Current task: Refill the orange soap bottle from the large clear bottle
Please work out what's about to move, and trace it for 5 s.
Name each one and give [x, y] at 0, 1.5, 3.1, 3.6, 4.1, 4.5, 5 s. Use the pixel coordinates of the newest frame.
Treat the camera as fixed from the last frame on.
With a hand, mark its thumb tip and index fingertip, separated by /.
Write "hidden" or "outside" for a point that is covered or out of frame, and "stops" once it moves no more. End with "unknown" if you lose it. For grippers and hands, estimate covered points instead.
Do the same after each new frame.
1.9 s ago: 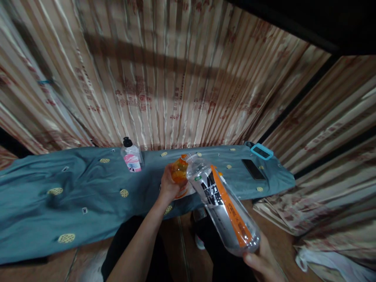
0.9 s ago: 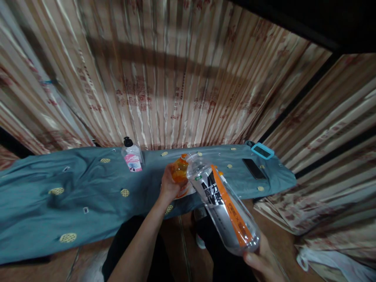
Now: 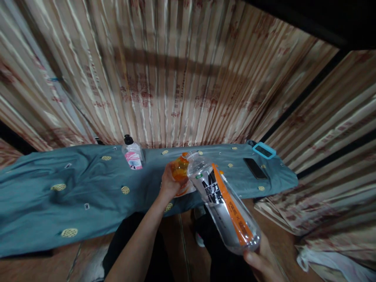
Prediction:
right hand: [247, 251]/[238, 210] [250, 249]/[240, 210] [247, 253]/[238, 212] [241, 243]/[229, 213] unknown

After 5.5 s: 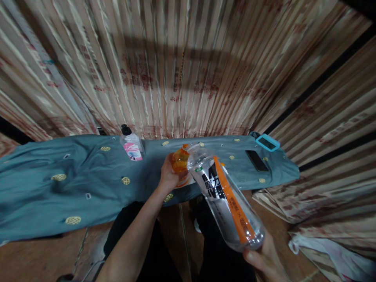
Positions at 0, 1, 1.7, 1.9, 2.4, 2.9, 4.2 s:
right hand: [246, 251]/[237, 204] [246, 248]/[239, 201] [247, 246]/[239, 200] [246, 246]/[239, 207] [249, 245]/[240, 206] [248, 247]/[240, 209] [250, 244]/[240, 206]

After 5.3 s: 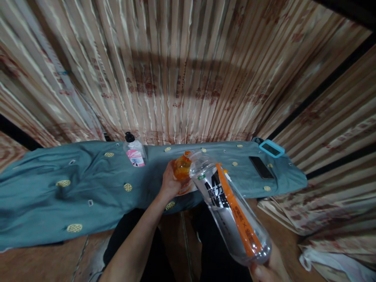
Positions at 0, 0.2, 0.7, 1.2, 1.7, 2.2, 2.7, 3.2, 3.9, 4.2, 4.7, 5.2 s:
right hand: [258, 264]/[243, 214] [257, 263]/[242, 213] [253, 265]/[241, 213] [256, 267]/[243, 216] [252, 269]/[243, 216] [253, 261]/[243, 215] [254, 262]/[245, 214] [253, 267]/[243, 214] [256, 264]/[243, 218] [259, 263]/[246, 220] stops

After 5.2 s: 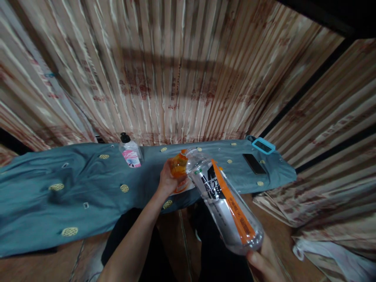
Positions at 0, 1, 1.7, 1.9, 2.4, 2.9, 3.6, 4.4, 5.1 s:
right hand: [251, 247]/[239, 211] [253, 249]/[240, 210] [254, 250]/[232, 208] [234, 226]/[222, 209] [229, 205]/[220, 206] [253, 222]/[225, 203] [256, 254]/[242, 205] [253, 250]/[242, 202] [247, 253]/[238, 204]

